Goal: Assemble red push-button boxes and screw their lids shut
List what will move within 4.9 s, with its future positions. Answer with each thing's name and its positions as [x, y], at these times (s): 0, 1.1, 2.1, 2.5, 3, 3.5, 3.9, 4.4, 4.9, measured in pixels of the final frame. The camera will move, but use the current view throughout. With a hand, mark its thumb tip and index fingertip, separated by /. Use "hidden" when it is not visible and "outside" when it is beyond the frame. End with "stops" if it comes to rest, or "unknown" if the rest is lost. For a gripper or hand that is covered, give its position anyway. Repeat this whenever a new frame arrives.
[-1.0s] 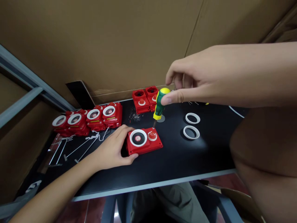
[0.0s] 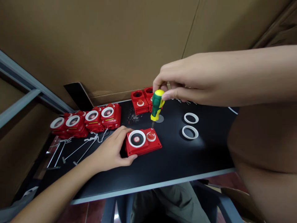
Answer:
right hand: [161, 96]/[160, 96] [144, 97]/[172, 101] [162, 92]/[149, 95] [155, 95]/[149, 97] [162, 98]/[158, 103] [154, 98]/[159, 100] [148, 99]/[163, 97] [145, 96]/[166, 96] [143, 94]/[163, 97]

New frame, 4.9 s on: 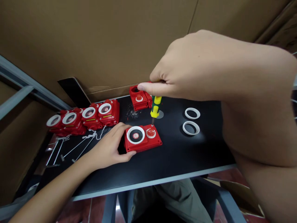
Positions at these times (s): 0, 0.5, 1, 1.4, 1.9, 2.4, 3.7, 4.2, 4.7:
right hand: [139, 89]/[161, 92] [145, 80]/[166, 84] [161, 86]/[143, 91] [161, 85]/[147, 93] [166, 80]/[152, 93] [153, 90]/[154, 89] [160, 99]/[144, 96] [155, 102]/[145, 101] [150, 105]/[145, 101]

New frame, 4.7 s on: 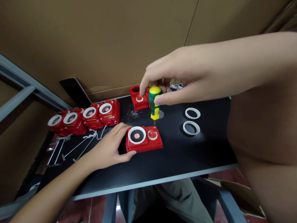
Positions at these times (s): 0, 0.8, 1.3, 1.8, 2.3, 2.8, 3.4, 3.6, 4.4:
green and yellow screwdriver: [155, 106] [155, 108] [158, 108] [162, 106] [162, 106] [172, 66] [219, 76] [188, 92] [184, 91]
left hand: [136, 151]/[134, 133] [136, 151]/[135, 133] [136, 151]/[135, 133] [137, 153]/[135, 135] [137, 153]/[133, 139] [137, 153]/[134, 139] [137, 152]/[136, 137] [137, 152]/[136, 137] [136, 147]/[133, 125]
right hand: [150, 104]/[145, 101] [149, 102]/[155, 107] [156, 99]/[166, 104] [162, 100]/[173, 101] [167, 101]/[163, 98] [173, 52]/[174, 54] [229, 41]/[214, 66] [179, 89]/[185, 92] [180, 96]/[177, 92]

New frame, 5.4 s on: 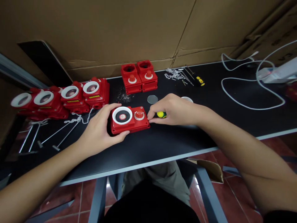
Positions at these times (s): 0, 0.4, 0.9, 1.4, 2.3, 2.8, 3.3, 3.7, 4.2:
green and yellow screwdriver: [161, 115] [160, 115] [167, 114] [162, 118] [174, 101] [151, 110] [147, 115] [135, 130] [138, 120]
left hand: [127, 130]/[121, 107] [127, 130]/[122, 109] [129, 131]/[124, 115] [130, 131]/[124, 115] [130, 132]/[124, 116] [130, 132]/[124, 116] stops
right hand: [150, 121]/[151, 122] [149, 121]/[150, 123] [151, 121]/[149, 121] [150, 121]/[150, 125] [167, 59]/[200, 95] unknown

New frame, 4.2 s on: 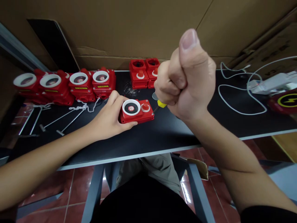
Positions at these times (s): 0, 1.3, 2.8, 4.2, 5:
green and yellow screwdriver: [162, 103] [178, 89] [174, 89] [178, 87] [175, 86]

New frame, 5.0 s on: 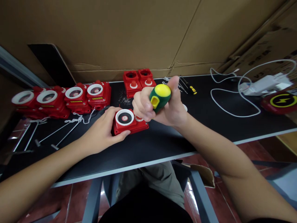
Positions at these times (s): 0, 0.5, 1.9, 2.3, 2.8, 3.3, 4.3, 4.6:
green and yellow screwdriver: [159, 100] [156, 105] [162, 98] [157, 102] [156, 102] [169, 99] [159, 107] [158, 104]
right hand: [182, 72]/[151, 110] [181, 97]/[147, 108] [180, 70]/[156, 114] [175, 77]/[144, 115] [174, 91]/[143, 106] [194, 55]/[167, 121] [180, 104]/[143, 113] [181, 108]/[149, 106]

